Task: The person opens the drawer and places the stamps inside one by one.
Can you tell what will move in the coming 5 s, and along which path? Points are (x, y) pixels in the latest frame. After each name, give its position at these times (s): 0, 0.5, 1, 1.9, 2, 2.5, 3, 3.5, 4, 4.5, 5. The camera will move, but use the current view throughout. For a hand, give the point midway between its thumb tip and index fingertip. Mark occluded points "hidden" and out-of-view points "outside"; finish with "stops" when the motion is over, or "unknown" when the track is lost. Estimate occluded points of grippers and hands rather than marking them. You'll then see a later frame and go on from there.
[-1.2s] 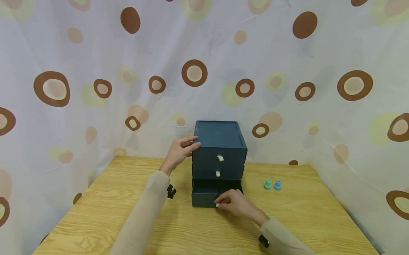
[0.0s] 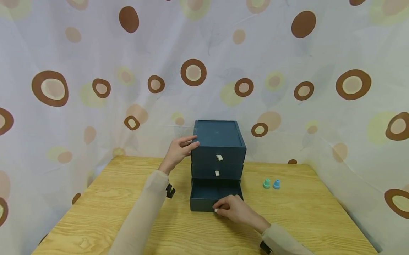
right hand: (218, 207) (221, 203) (229, 189) (245, 178) (246, 178) (252, 180) (263, 180) (278, 176) (279, 175) (276, 178) (277, 183)

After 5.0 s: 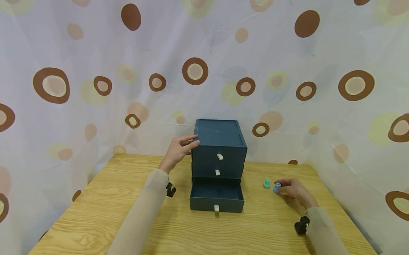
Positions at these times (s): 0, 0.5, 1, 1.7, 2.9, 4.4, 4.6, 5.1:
small blue stamp: (277, 188) (279, 184) (274, 182) (261, 181) (239, 181) (216, 185) (215, 185) (210, 189)
right hand: (278, 183) (279, 179) (274, 177) (262, 178) (240, 178) (219, 182) (218, 182) (213, 185)

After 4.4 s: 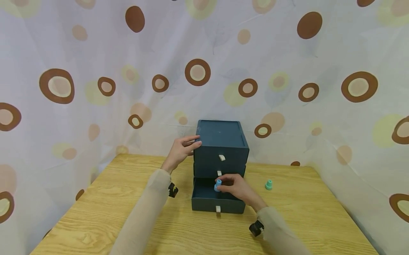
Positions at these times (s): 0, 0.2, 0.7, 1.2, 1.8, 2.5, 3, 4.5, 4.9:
small blue stamp: (218, 186) (217, 186) (212, 190) (209, 189) (207, 190) stops
right hand: (221, 183) (219, 182) (214, 186) (212, 187) (210, 186) (212, 185) (218, 183) (249, 173) (257, 173)

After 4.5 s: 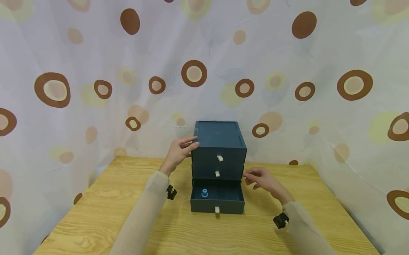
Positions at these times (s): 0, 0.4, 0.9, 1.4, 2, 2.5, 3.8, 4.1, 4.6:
small green stamp: (267, 185) (267, 185) (267, 185) (267, 185) (267, 185) (266, 187) (254, 185) (249, 184) (244, 182)
right hand: (247, 173) (255, 173) (265, 174) (272, 175) (268, 178) (265, 181) (256, 181) (250, 180) (246, 177)

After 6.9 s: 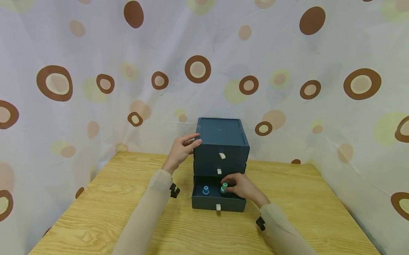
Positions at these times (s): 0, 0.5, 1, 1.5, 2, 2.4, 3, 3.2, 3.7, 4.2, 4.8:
dark blue drawer with white pull tab: (219, 198) (219, 198) (219, 198) (219, 198) (219, 198) (217, 199) (216, 196) (216, 195) (216, 190) (216, 186) (216, 183)
right hand: (226, 184) (227, 184) (226, 183) (223, 192) (222, 204) (221, 208) (220, 202) (219, 201) (219, 195) (220, 191) (220, 186)

